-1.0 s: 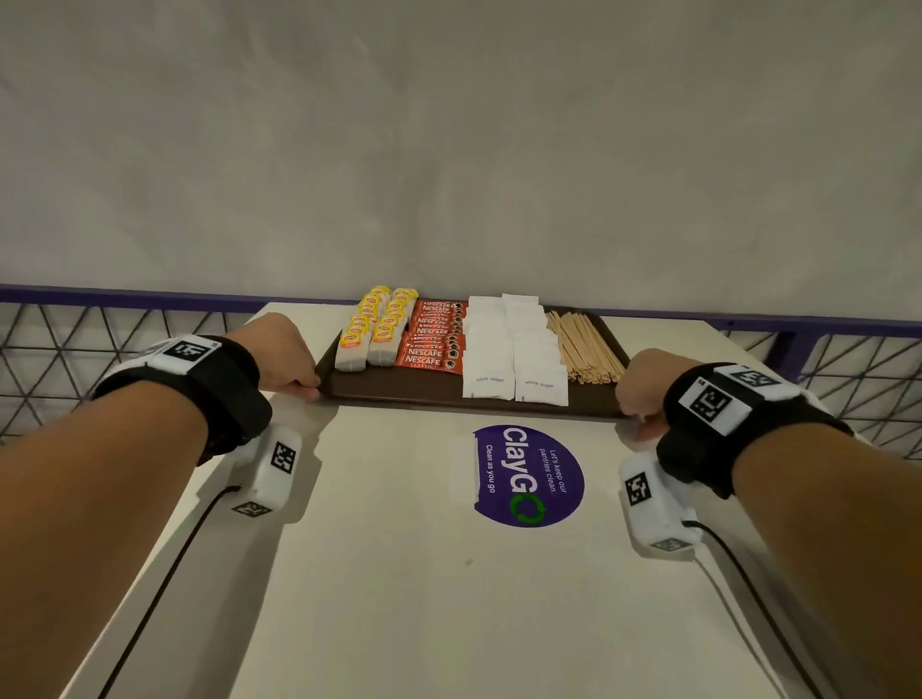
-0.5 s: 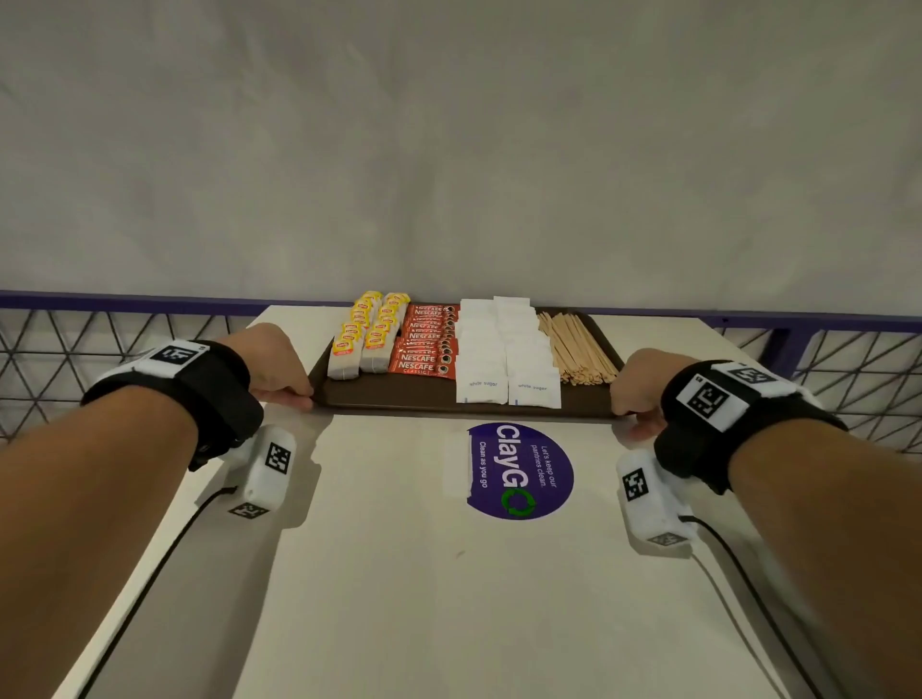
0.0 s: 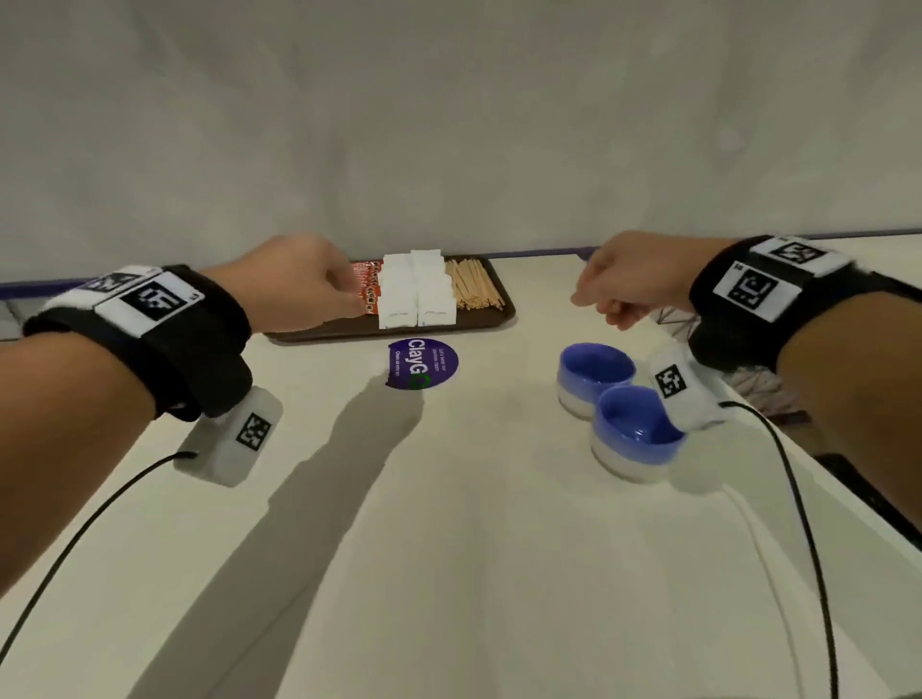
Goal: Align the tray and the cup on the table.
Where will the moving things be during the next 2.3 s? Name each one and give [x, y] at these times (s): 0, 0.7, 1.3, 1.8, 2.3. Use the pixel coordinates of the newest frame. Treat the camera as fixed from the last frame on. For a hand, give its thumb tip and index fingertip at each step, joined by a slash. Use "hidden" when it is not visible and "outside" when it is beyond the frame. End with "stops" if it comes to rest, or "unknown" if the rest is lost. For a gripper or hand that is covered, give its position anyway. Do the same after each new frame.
blue and white cup: [594, 376] [606, 363] [554, 273] [534, 255] [524, 253]
blue and white cup: [637, 434] [641, 426] [574, 311] [539, 289] [531, 285]
left hand: [362, 301]/[355, 301] [585, 372]/[586, 375] [541, 276]/[550, 265] [515, 276]/[529, 266] [507, 276]/[516, 255]
right hand: [571, 296]/[582, 295] [658, 393]/[647, 377] [596, 301]/[589, 293] [543, 271]/[551, 275] [529, 266]/[540, 265]

